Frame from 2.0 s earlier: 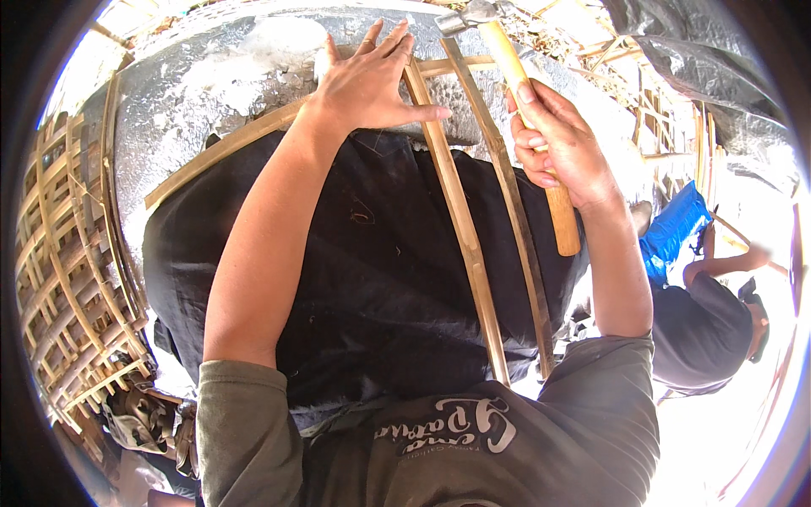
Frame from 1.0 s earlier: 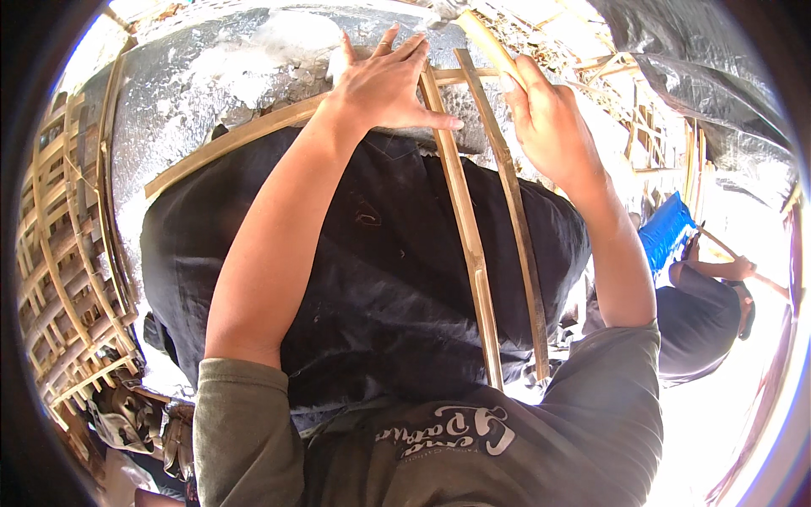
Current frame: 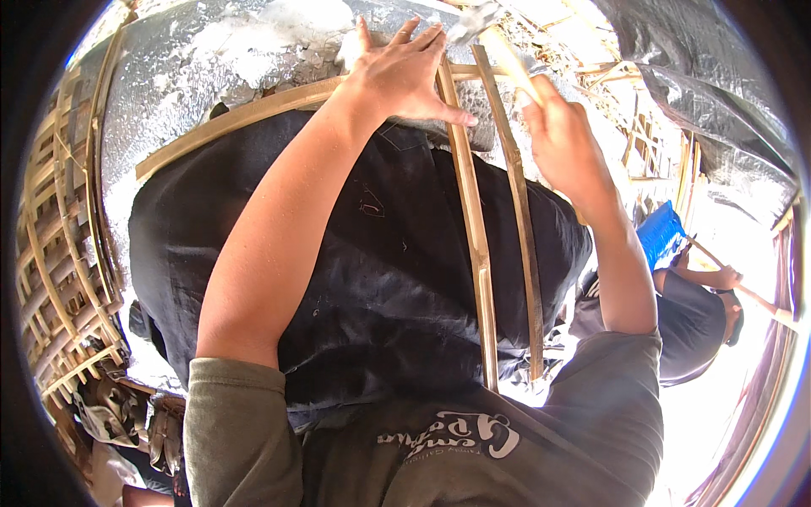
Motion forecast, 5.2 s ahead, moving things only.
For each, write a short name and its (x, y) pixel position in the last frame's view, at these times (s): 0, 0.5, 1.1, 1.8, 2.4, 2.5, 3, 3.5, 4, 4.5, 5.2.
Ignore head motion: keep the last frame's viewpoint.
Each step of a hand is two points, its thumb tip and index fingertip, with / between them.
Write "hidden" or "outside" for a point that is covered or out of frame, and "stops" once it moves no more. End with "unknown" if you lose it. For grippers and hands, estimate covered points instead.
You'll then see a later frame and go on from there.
hammer with wooden handle: (528, 86) (519, 43) (480, 46) (479, 46) (473, 45) (469, 45) (463, 45) (466, 48) (500, 50) (551, 84) (532, 80)
right hand: (527, 94)/(532, 92) (488, 35)/(495, 23) (440, 42)/(449, 45) (446, 50)/(456, 57) (445, 49)/(456, 54) (442, 53)/(452, 55) (435, 48)/(447, 52) (438, 49)/(448, 52) (468, 39)/(472, 49) (525, 75)/(515, 80) (518, 79)/(526, 73)

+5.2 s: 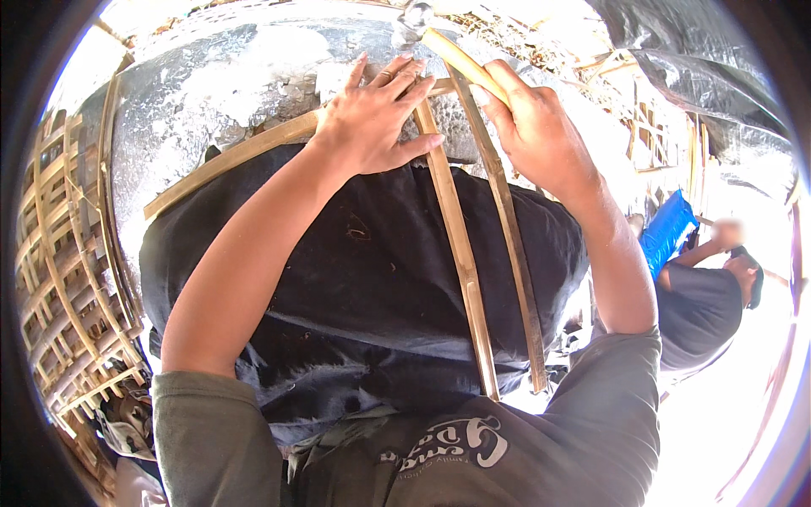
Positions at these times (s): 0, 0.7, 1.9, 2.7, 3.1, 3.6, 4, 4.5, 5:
hammer with wooden handle: (497, 89) (521, 68) (538, 41) (500, 84) (529, 74) (522, 84) (527, 80) (524, 79) (532, 91)
right hand: (482, 91)/(491, 82) (508, 79)/(510, 77) (503, 54)/(501, 54) (507, 77)/(503, 69) (502, 93)/(504, 93) (498, 92)/(501, 92) (504, 106)/(501, 97) (502, 86)/(509, 91) (520, 99)/(519, 108)

